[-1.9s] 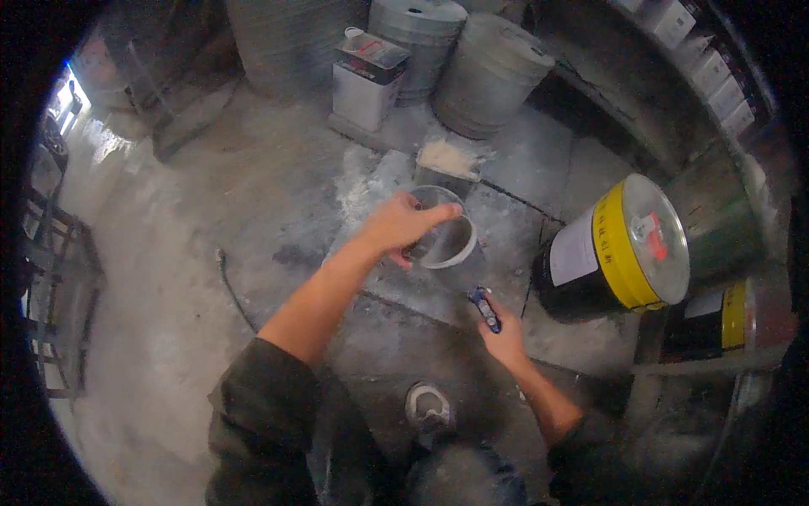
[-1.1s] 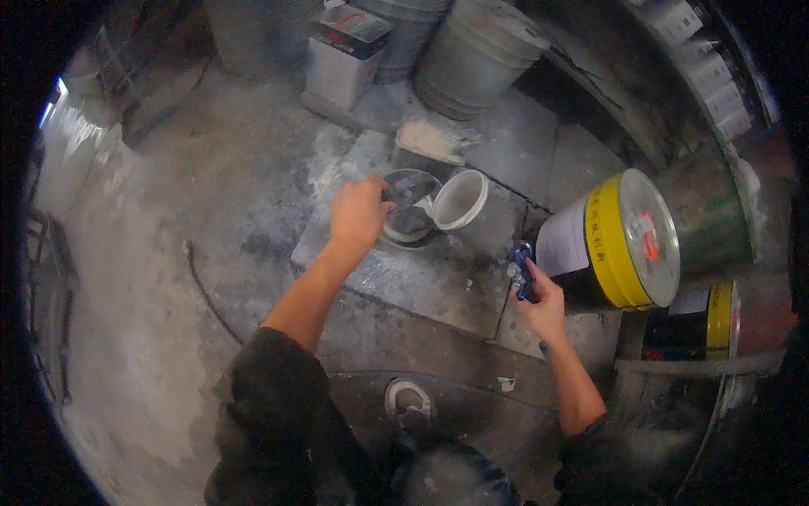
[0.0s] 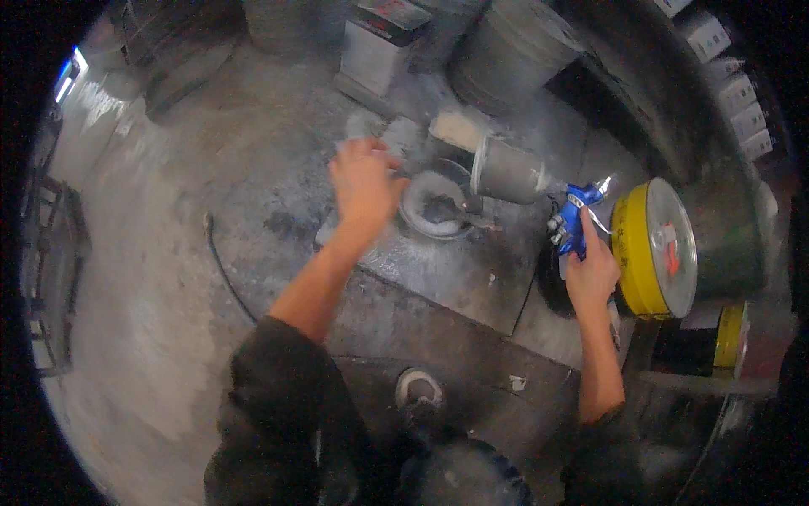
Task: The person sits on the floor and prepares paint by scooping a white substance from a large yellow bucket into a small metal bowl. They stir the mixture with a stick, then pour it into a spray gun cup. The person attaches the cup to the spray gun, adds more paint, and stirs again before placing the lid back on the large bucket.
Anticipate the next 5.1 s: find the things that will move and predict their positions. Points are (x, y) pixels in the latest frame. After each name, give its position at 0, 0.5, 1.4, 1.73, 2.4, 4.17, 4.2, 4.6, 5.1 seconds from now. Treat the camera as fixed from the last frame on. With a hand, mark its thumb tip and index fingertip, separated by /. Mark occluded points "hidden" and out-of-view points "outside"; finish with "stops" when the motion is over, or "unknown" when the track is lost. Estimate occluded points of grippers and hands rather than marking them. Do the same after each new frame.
blue spray gun with cup: (575, 202) (520, 221) (393, 170) (392, 171) (404, 165) (392, 170) (397, 169) (409, 170) (410, 170)
round gray cup lid: (403, 194) (356, 218) stops
gray paint brush: (458, 215) (458, 215) (467, 210) (482, 208) (488, 220) (502, 203) (502, 200) (489, 215) (485, 221)
spray gun air cap: (602, 188) (540, 183) (425, 181) (428, 182) (441, 171) hidden hidden (448, 176) (449, 175)
left hand: (400, 181)/(390, 169) (338, 228)/(314, 220) (384, 222)/(379, 234) (385, 215)/(380, 231) (397, 205)/(396, 221) (392, 243)/(396, 210) (396, 243)/(401, 210) (404, 235)/(412, 203) (401, 235)/(412, 204)
right hand: (578, 255)/(589, 209) (497, 256)/(526, 227) (461, 204)/(469, 208) (475, 206)/(472, 206) (475, 225)/(475, 216) (479, 215)/(479, 208) (476, 214)/(476, 206) (462, 224)/(462, 215) (463, 229)/(467, 220)

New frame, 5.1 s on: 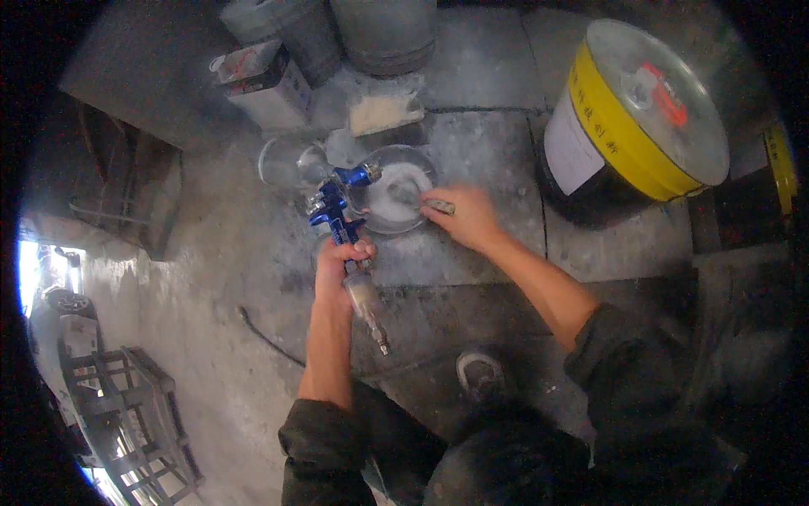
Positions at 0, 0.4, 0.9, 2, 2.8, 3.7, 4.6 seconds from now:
blue spray gun with cup: (335, 194) (332, 200) (336, 195) (345, 198) (352, 189) (335, 185) (349, 200)
gray paint brush: (420, 199) (395, 201) (401, 194) (391, 179) (430, 194) (428, 190) (416, 171)
spray gun air cap: (373, 172) (369, 173) (373, 170) (311, 202) (308, 184) hidden hidden
left hand: (361, 254)/(360, 219) (356, 254)/(358, 217) (356, 255)/(364, 219) (371, 260)/(342, 242) (366, 255)/(341, 240) (350, 239)/(344, 229) (357, 242)/(362, 249)
right hand: (425, 208)/(425, 196) (412, 210)/(408, 197) (418, 204)/(413, 191) (410, 161)/(414, 170) (440, 184)/(445, 185) (432, 194)/(438, 185) (425, 162)/(427, 169)

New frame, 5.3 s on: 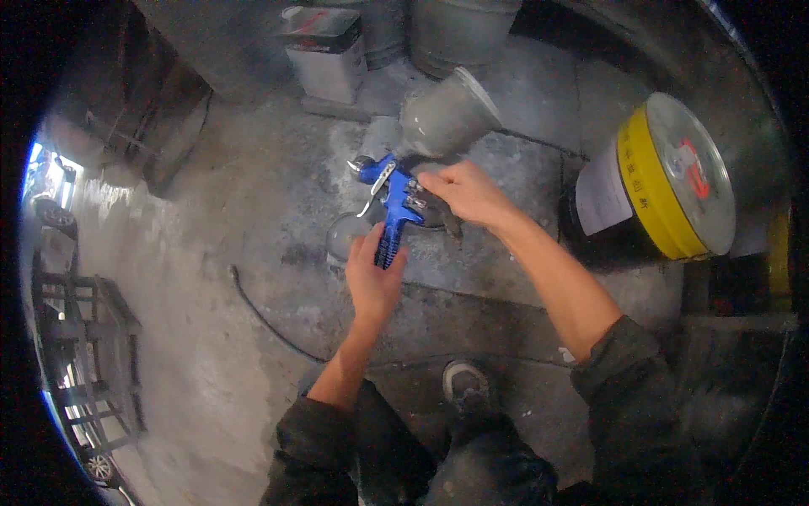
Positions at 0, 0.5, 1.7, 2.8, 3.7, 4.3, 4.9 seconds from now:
blue spray gun with cup: (396, 182) (401, 183) (396, 182) (391, 174) (380, 183) (369, 182) (331, 289)
gray paint brush: (449, 220) (449, 220) (449, 220) (457, 198) (477, 183) (472, 183) (465, 203)
spray gun air cap: (358, 167) (362, 167) (351, 166) (354, 161) (417, 192) (402, 187) hidden
left hand: (401, 250)/(382, 224) (405, 252)/(388, 226) (399, 247)/(383, 222) (393, 247)/(382, 218) (366, 232)/(375, 237) (360, 236)/(368, 240) (326, 329)/(318, 319)
right hand: (422, 176)/(429, 192) (419, 189)/(433, 198) (463, 218)/(461, 200) (477, 182)/(471, 198) (483, 167)/(480, 180) (475, 168)/(474, 176) (692, 139)/(691, 130)

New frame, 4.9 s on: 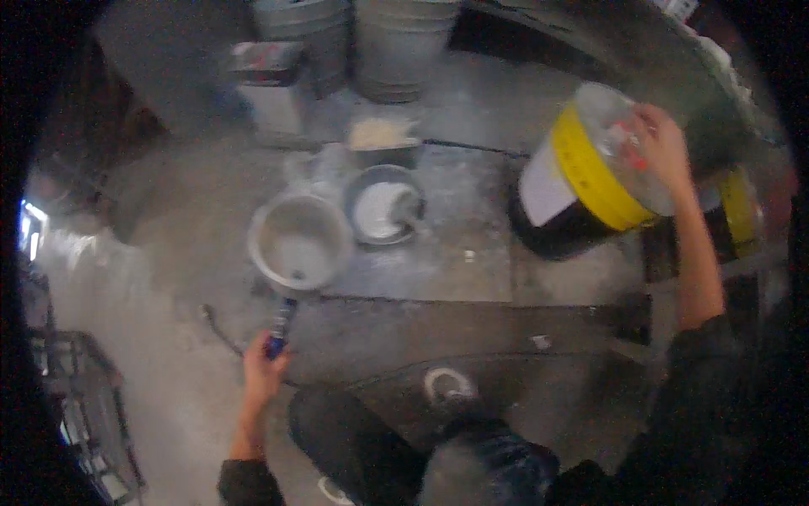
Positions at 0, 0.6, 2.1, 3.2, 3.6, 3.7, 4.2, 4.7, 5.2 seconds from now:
blue spray gun with cup: (286, 314) (318, 327) (337, 383) (300, 306) (311, 299) (324, 320) (337, 370) (344, 371) (315, 297)
black and yellow drum: (590, 173) (598, 171) (488, 275) (593, 177) (598, 176) (602, 182) (500, 263) (499, 267) (603, 180)
left hand: (285, 353)/(277, 343) (309, 378)/(300, 357) (316, 421)/(315, 404) (305, 342)/(296, 330) (313, 330)/(304, 318) (319, 349)/(311, 335) (320, 395)/(322, 380) (326, 399)/(329, 384) (317, 337)/(306, 329)
right hand: (629, 118)/(628, 109) (633, 109)/(635, 126) (397, 334)/(397, 350) (644, 124)/(636, 126) (640, 127)/(633, 135) (628, 143)/(624, 155) (435, 315)/(431, 337) (443, 311)/(441, 334) (638, 140)/(631, 146)

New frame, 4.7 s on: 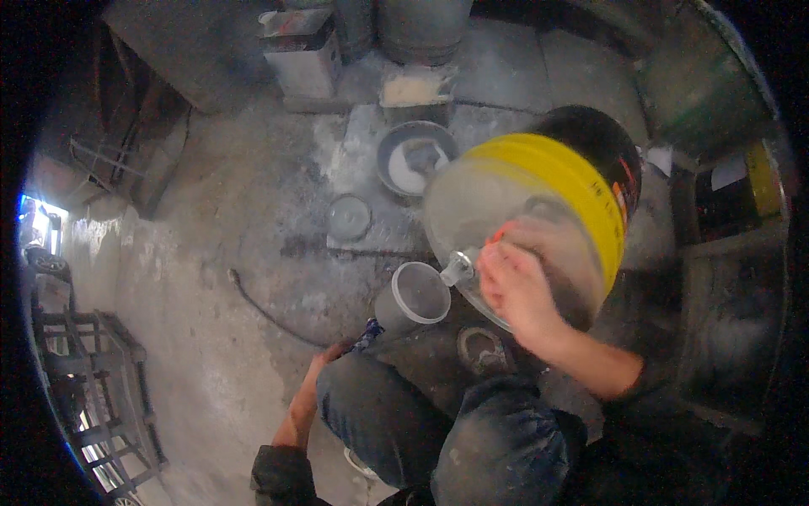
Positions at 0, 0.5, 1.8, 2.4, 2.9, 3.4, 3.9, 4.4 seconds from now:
blue spray gun with cup: (370, 331) (343, 250) (353, 219) (376, 232) (368, 241) (367, 254) (344, 321) (331, 365)
black and yellow drum: (536, 213) (632, 135) (621, 139) stops
spray gun air cap: hidden (370, 239) (393, 208) (426, 216) (416, 226) (415, 239) (363, 236) hidden
left hand: (351, 361)/(354, 345) (344, 291)/(333, 284) (347, 266)/(336, 278) (374, 269)/(365, 284) (368, 274)/(362, 291) (366, 294)/(363, 308) (341, 352)/(329, 351) (335, 389)/(327, 389)
right hand: (487, 246)/(485, 271) (662, 97)/(655, 102) (402, 238)/(380, 201) (418, 194)/(412, 210) (419, 212)/(403, 210) (421, 254)/(406, 220) (370, 247)/(364, 220) (376, 239)/(344, 193)

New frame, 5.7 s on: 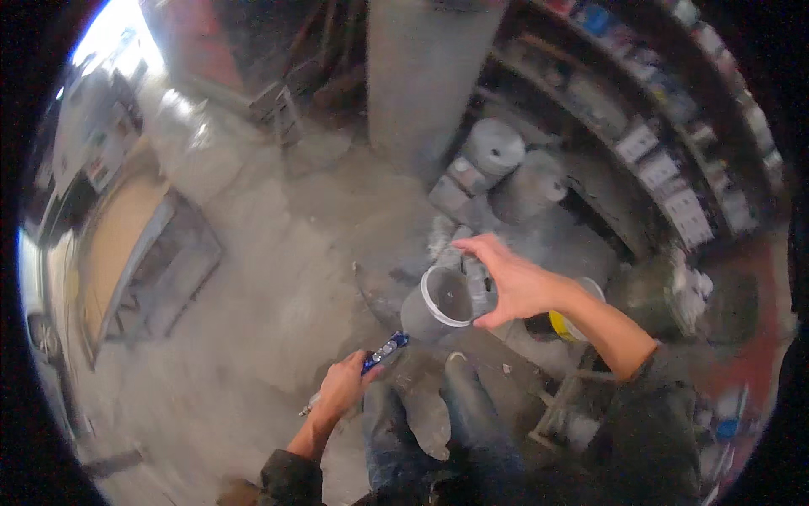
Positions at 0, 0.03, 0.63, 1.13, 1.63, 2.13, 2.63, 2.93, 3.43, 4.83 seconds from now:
blue spray gun with cup: (393, 344) (387, 348) (381, 391) outside outside outside outside outside outside outside
round gray cup lid: (475, 278) (464, 290) outside hidden hidden hidden outside outside outside hidden
left hand: (393, 369)/(381, 361) (386, 371)/(374, 362) (343, 377)/(351, 354) (449, 455)/(465, 436) (527, 461)/(533, 447) (543, 478)/(551, 464) (588, 486)/(592, 475) (607, 500)/(607, 487) (605, 496)/(619, 482) (510, 494)/(507, 485)
right hand: (494, 321)/(472, 248) (490, 328)/(468, 250) (538, 505)/(513, 442) outside/(648, 505) outside outside unknown

